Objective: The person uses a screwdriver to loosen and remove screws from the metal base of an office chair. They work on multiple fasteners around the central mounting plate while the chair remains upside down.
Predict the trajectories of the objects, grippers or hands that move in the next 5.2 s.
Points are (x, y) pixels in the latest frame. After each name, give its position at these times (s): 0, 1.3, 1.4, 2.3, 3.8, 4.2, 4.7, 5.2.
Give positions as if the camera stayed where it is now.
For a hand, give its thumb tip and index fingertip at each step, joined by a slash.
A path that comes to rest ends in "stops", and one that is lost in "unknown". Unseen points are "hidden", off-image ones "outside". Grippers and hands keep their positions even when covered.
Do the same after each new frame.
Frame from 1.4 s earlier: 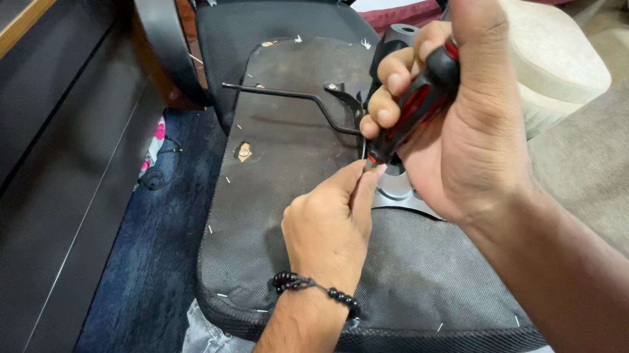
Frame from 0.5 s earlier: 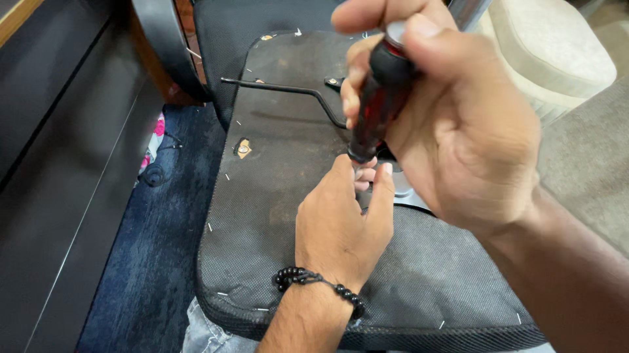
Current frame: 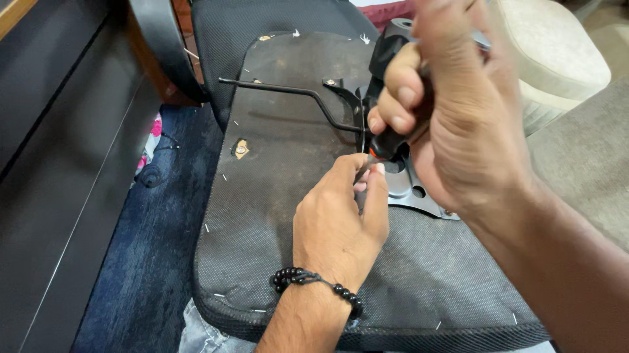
black and red screwdriver: (401, 129) (401, 127) (393, 111) (396, 103) (406, 113) (428, 124) (412, 117) (400, 111)
right hand: outside/(419, 35) (441, 26)/(401, 72) (463, 16)/(383, 72) outside/(394, 48) (503, 23)/(431, 101) (532, 44)/(457, 132) (500, 52)/(445, 88) (505, 52)/(438, 77)

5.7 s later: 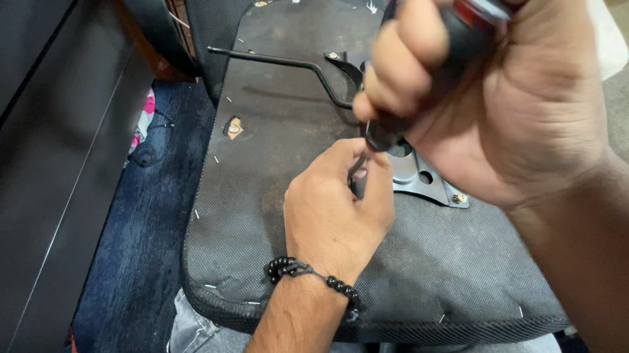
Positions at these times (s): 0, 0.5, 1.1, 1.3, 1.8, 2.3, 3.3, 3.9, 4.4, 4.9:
black and red screwdriver: (411, 100) (420, 86) (429, 94) (421, 85) (391, 94) (395, 103) (406, 112) (389, 96) (383, 92) (384, 86)
left hand: (381, 151)/(372, 149) (377, 147)/(376, 129) (383, 156)/(375, 142) (372, 150)/(367, 131) (374, 148)/(366, 143) (373, 152)/(363, 148) (377, 155)/(361, 150) (377, 151)/(364, 138) (370, 147)/(356, 157) (374, 147)/(363, 143)
right hand: outside/(470, 91) outside/(484, 50) outside/(528, 31) outside/(509, 12) outside/(431, 7) outside/(393, 35) (385, 0)/(401, 34) outside/(387, 30) outside/(398, 24) (453, 3)/(411, 28)

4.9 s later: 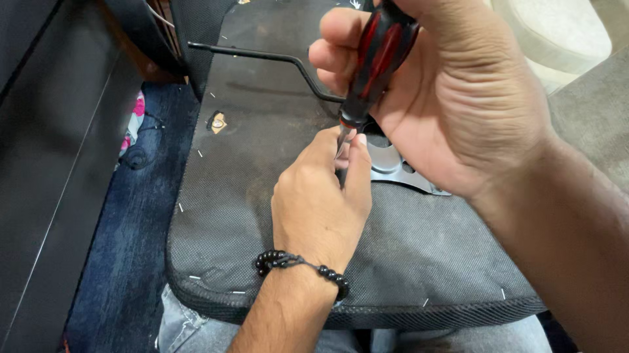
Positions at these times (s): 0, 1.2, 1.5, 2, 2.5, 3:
black and red screwdriver: (368, 80) (409, 82) (394, 70) (334, 103) (391, 114) (417, 81)
left hand: (361, 142)/(352, 138) (363, 143)/(365, 116) (372, 131)/(356, 139) (345, 135)/(324, 148) (383, 140)/(357, 132) (391, 143)/(375, 145)
right hand: outside/(389, 23) outside/(436, 48) outside/(433, 36) (364, 38)/(382, 12) (457, 40)/(377, 70) outside/(473, 39)

